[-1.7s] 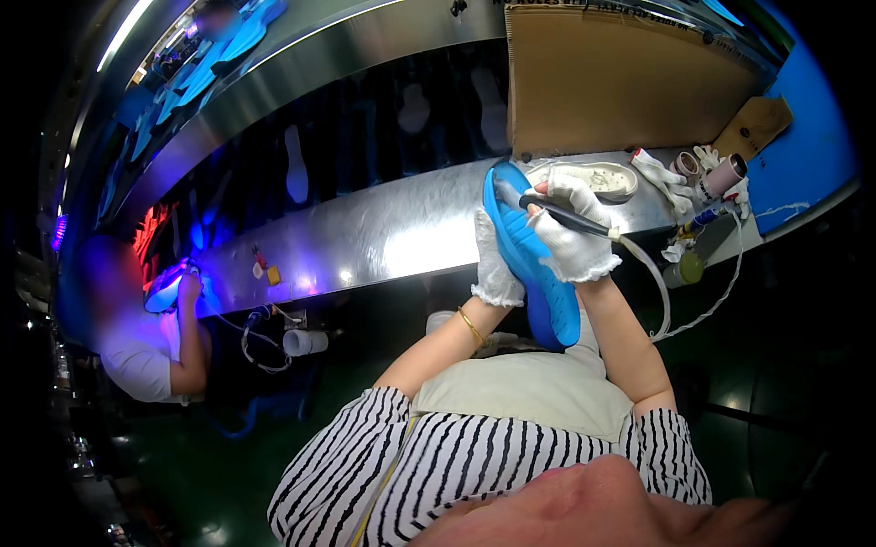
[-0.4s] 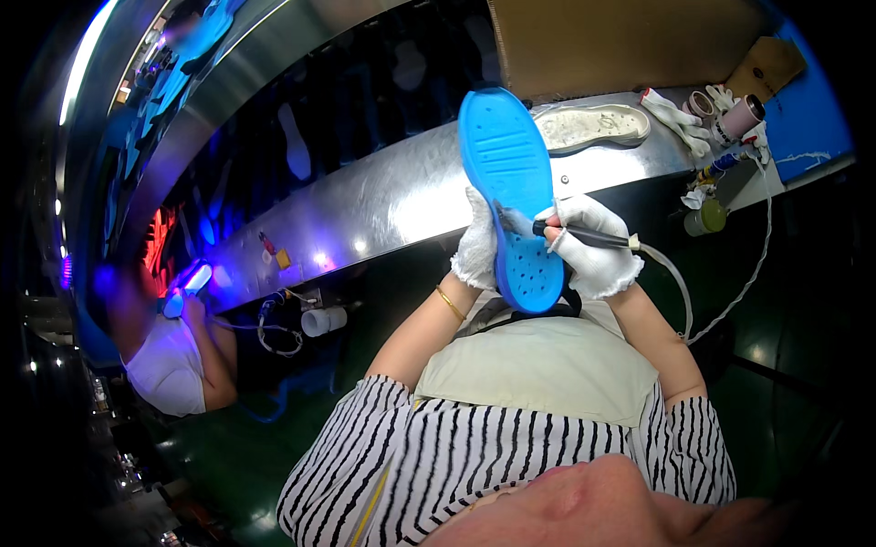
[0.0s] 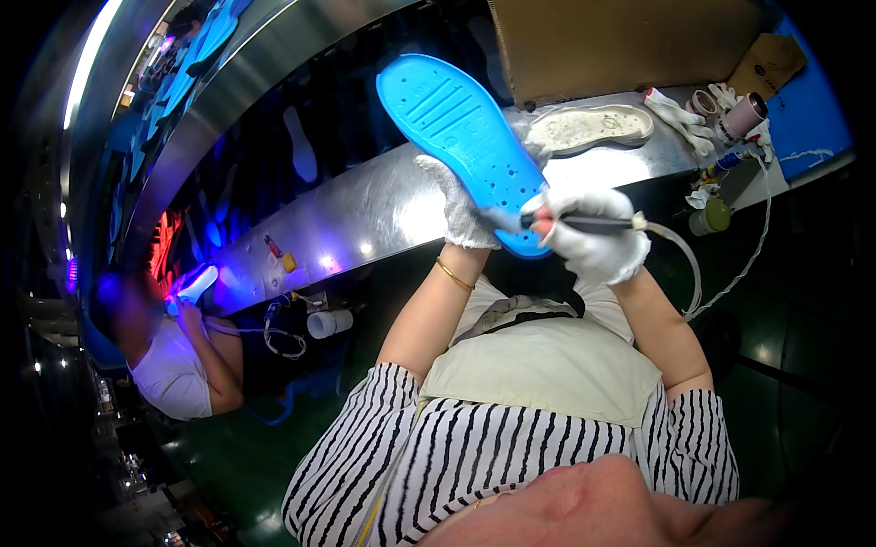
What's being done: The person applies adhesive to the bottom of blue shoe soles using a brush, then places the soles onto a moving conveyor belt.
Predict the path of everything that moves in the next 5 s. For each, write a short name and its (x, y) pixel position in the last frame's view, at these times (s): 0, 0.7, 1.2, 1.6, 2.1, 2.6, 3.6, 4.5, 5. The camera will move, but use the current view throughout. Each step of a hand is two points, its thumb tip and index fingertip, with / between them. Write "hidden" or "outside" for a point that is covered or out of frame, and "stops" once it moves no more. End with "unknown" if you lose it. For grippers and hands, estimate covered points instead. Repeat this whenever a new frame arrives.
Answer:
blue shoe sole: (468, 150) (439, 112) (519, 110) (512, 134) (491, 123) (501, 188) (504, 173) (497, 119) (467, 103)
glue brush with hose: (564, 222) (570, 192) (568, 196) (562, 193) (597, 171) (593, 159) (568, 213) (586, 198) (562, 226)
left hand: (424, 162)/(503, 129) (375, 155)/(479, 80) (469, 107)/(533, 96) (502, 90)/(528, 111) (466, 82)/(498, 93) (467, 157)/(519, 149) (446, 146)/(504, 127) (449, 147)/(512, 114) (409, 140)/(483, 87)
right hand: (544, 223)/(545, 214) (561, 197)/(565, 189) (550, 213)/(552, 204) (548, 212)/(549, 203) (582, 180)/(585, 171) (579, 159)/(586, 149) (549, 217)/(542, 193) (566, 205)/(566, 193) (545, 228)/(545, 217)

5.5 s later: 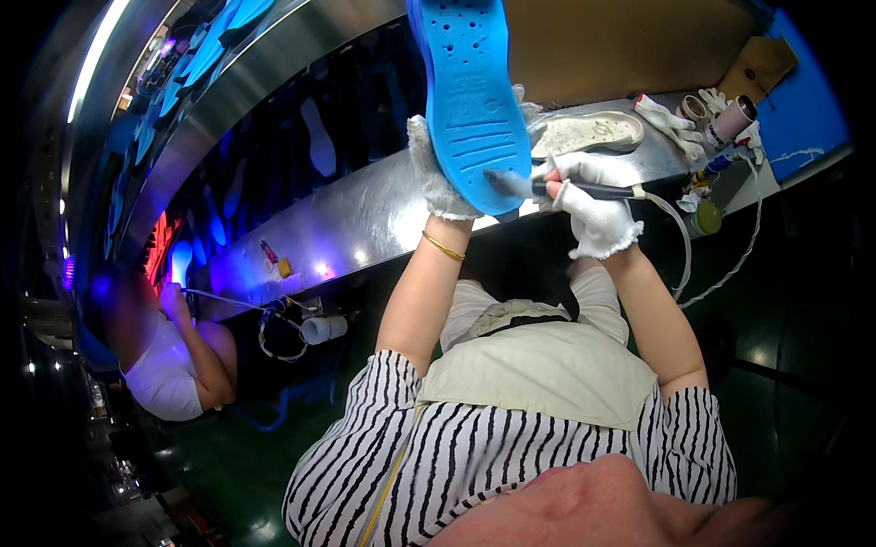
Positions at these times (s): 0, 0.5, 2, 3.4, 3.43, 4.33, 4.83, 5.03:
blue shoe sole: (469, 103) (501, 103) (536, 162) (503, 135) (501, 127) (210, 45) (232, 18) (237, 16)
glue brush with hose: (568, 189) (567, 197) (611, 174) (575, 138) (569, 140) (641, 150) (600, 125) (605, 129)
left hand: (401, 123)/(480, 78) (432, 91)/(519, 83) (498, 120)/(534, 137) (451, 129)/(515, 123) (450, 125)/(515, 119) outside (245, 27)/(209, 25) (249, 43)/(228, 16)
right hand: (551, 194)/(547, 188) (553, 209)/(553, 194) (599, 193)/(595, 179) (563, 150)/(558, 134) (563, 151)/(555, 134) (622, 154)/(637, 142) (589, 136)/(594, 118) (593, 139)/(601, 121)

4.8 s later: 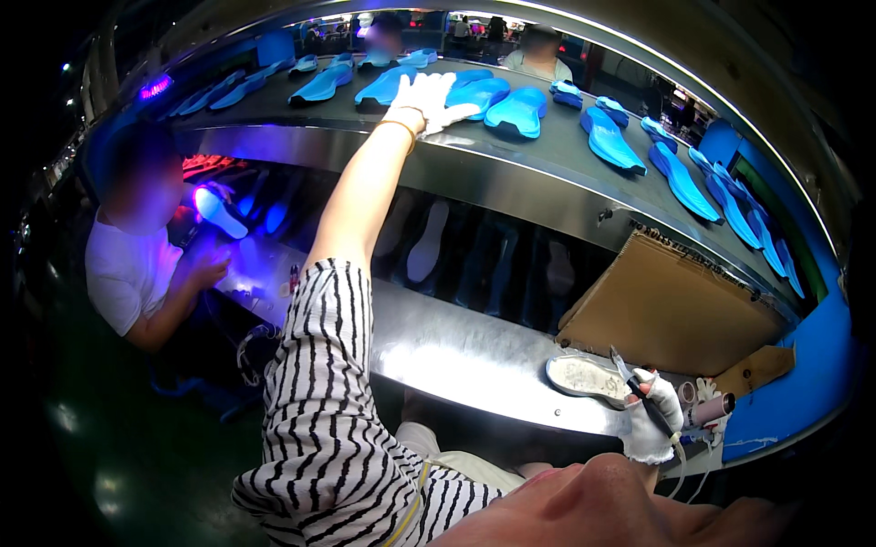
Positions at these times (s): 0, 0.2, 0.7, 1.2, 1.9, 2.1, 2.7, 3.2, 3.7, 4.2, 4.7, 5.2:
blue shoe sole: (475, 96) (478, 97) (461, 94) (410, 87) (415, 84) hidden hidden hidden hidden hidden hidden hidden
glue brush with hose: (642, 394) (642, 396) (633, 383) (633, 392) (630, 407) (619, 407) (615, 418) (588, 406) (577, 419) (559, 442) (558, 462) (572, 441)
blue shoe sole: (517, 111) (517, 111) (517, 111) (517, 111) (531, 105) (513, 195) (520, 426) (546, 428) (533, 420) (527, 417) (532, 422) (527, 355)
blue shoe sole: (385, 86) (383, 85) (358, 92) (316, 95) (311, 89) hidden hidden hidden hidden hidden hidden hidden
left hand: (474, 112)/(450, 73) (463, 127)/(465, 84) (433, 117)/(434, 100) (376, 116)/(393, 94) (511, 90)/(518, 86) (394, 71)/(441, 103) (505, 345)/(565, 379) (519, 364)/(565, 370) (509, 354)/(551, 364) (501, 339)/(564, 363) (504, 390)/(547, 411) (478, 336)/(560, 338)
right hand: (630, 397)/(642, 388) (629, 399)/(643, 390) (622, 385)/(634, 376) (618, 391)/(629, 383) (618, 406)/(626, 399) (610, 412)/(614, 406) (603, 416)/(609, 410) (574, 401)/(584, 394) (566, 416)/(573, 410) (545, 444)/(551, 434) (546, 461)/(553, 455) (561, 444)/(571, 436)

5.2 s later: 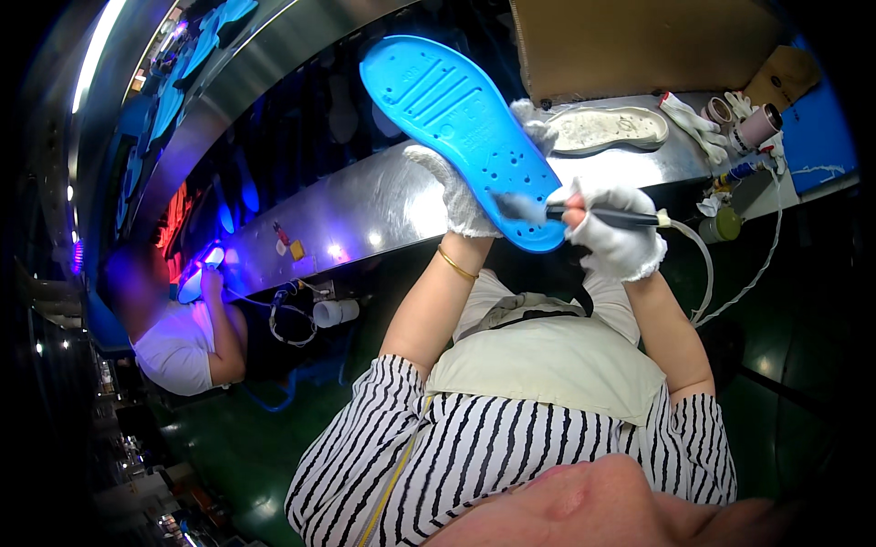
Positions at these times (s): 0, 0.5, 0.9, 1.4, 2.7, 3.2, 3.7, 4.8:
glue brush with hose: (578, 213) (576, 217) (578, 208) (582, 197) (603, 139) (572, 206) stops
blue shoe sole: (465, 139) (443, 101) (521, 101) (532, 127) (535, 192) (532, 183) (510, 165) (497, 101)
left hand: (403, 155)/(499, 99) (372, 147)/(482, 60) (449, 120)/(536, 80) (520, 79)/(547, 106) (495, 149)/(547, 142) (477, 141)/(530, 131) (449, 126)/(509, 112) (438, 134)/(513, 90)
right hand: (567, 222)/(573, 208) (558, 216)/(562, 210) (566, 218)/(566, 209) (565, 214)/(564, 204) (584, 140)/(590, 129) (553, 208)/(555, 190) (553, 221)/(554, 206) (552, 216)/(552, 205)

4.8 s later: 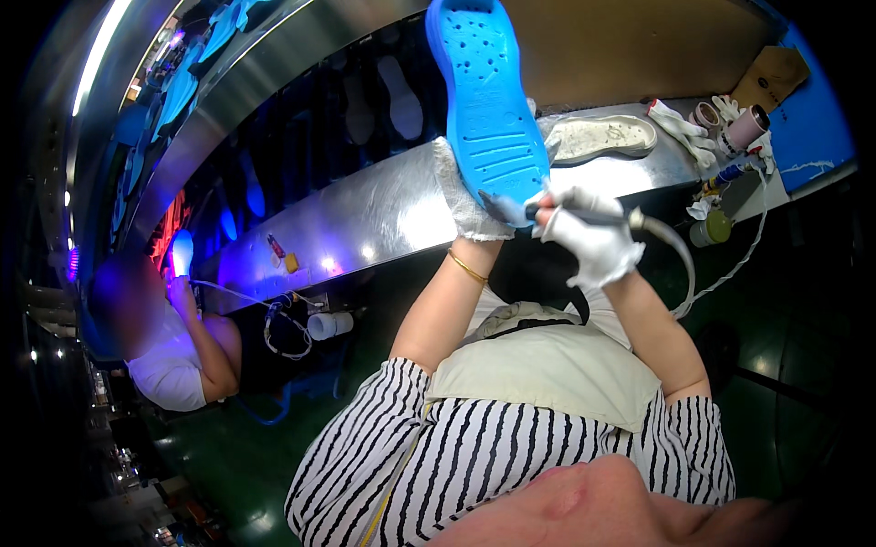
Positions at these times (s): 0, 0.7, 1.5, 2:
glue brush with hose: (561, 212) (574, 202) (576, 208) (595, 191)
blue shoe sole: (489, 112) (498, 114) (554, 147) (560, 169)
left hand: (432, 143)/(504, 100) (425, 120)/(509, 87) (502, 107)/(536, 127) (532, 123)/(555, 140)
right hand: (543, 221)/(543, 210) (563, 212)/(562, 204) (562, 231)/(557, 219) (584, 215)/(577, 203)

